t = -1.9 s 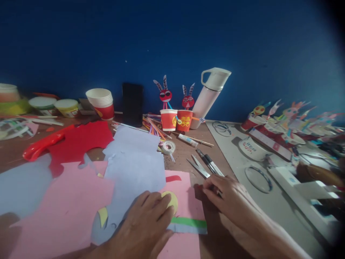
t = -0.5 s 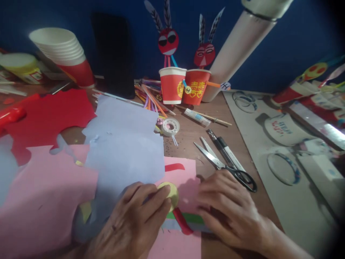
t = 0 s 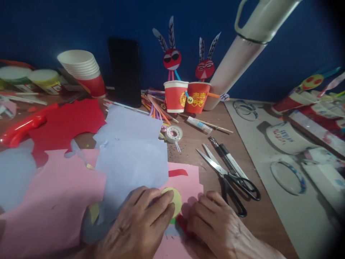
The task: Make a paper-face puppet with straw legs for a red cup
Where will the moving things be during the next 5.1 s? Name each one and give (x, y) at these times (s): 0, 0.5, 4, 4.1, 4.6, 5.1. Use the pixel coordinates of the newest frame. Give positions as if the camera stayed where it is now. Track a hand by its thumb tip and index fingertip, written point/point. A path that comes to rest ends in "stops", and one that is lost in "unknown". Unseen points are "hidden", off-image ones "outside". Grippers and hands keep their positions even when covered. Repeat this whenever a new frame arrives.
glue bottle: (199, 125) (199, 125) (189, 202) (187, 215) (159, 240) (160, 219)
clear glue cap: hidden hidden (220, 206) (220, 219) (197, 178) (186, 157)
curved red paper strip: (183, 224) (185, 225) (175, 166) stops
left hand: (166, 217)/(179, 207) (165, 218)/(178, 211) (161, 233)/(155, 230) (159, 237)/(151, 236) (163, 248)/(152, 241) (163, 226)/(166, 209)
right hand: (187, 227)/(192, 229) (192, 225)/(189, 222) (207, 207)/(197, 190) (204, 219)/(197, 200) (229, 232)/(216, 218) (197, 160)/(193, 155)

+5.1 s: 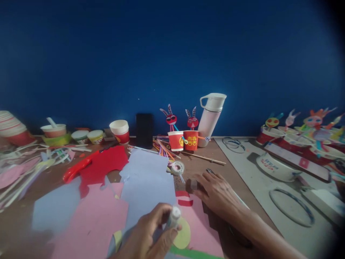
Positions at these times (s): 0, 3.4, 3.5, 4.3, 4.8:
glue bottle: (172, 219) (165, 211) (169, 211) (206, 215) (197, 217)
left hand: (175, 226)/(177, 221) (165, 219)/(165, 208) (170, 218)/(167, 212) outside/(186, 241) outside/(187, 240)

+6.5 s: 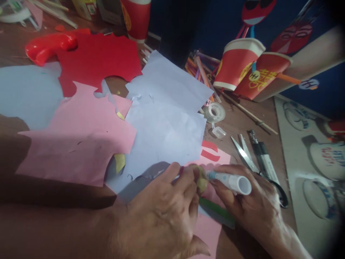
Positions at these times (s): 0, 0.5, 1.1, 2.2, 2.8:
glue bottle: (229, 181) (227, 177) (229, 199) (229, 185) (286, 161)
left hand: (209, 245)/(197, 188) (209, 241)/(195, 189) (210, 242)/(194, 196) (207, 235)/(193, 192) (203, 231)/(197, 194)
right hand: (214, 178)/(214, 173) (214, 176)/(213, 170) (215, 197)/(212, 191) (215, 182)/(214, 175) (310, 162)/(281, 156)

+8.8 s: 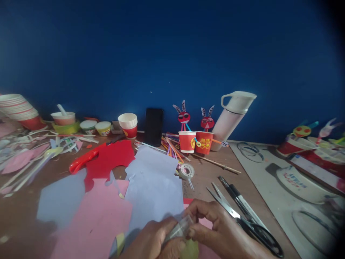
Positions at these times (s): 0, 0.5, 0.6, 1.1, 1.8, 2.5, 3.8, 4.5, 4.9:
glue bottle: (177, 232) (205, 173) (202, 175) (204, 170) stops
round yellow paper face: (190, 249) (190, 249) (190, 249) (190, 249) (190, 249) (190, 249) (189, 243) (185, 221) (186, 219)
right hand: (186, 231)/(184, 230) (215, 171)/(212, 167) (210, 171)/(208, 165) (216, 204)/(210, 200) (204, 229)/(194, 229) (203, 233)/(191, 229) (205, 222)/(198, 222) (208, 212)/(198, 212) (197, 227)/(202, 235)

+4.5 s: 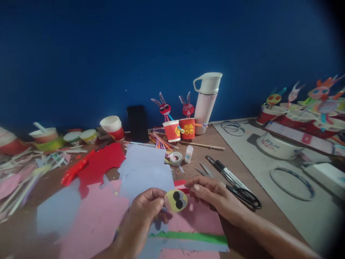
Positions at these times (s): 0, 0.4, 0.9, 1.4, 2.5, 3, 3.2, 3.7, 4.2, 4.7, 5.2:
round yellow paper face: (176, 201) (176, 199) (175, 206) (183, 219) (183, 223) stops
curved red paper strip: (180, 183) (180, 183) (180, 183) (180, 183) (181, 182) (203, 221) (191, 234) (180, 213) (189, 219) (196, 221) (195, 227)
left hand: (164, 200)/(166, 205) (169, 200)/(169, 207) (167, 201)/(170, 205) (172, 227)/(183, 234) unknown
right hand: (191, 188)/(185, 191) (185, 203)/(190, 208) (186, 204)/(189, 211) (195, 185)/(195, 192) (186, 183)/(184, 182) (209, 224)/(209, 233) (205, 238)/(201, 244) (212, 206)/(204, 205) (202, 209)/(200, 212) (198, 218)/(204, 227) (199, 223)/(200, 229)

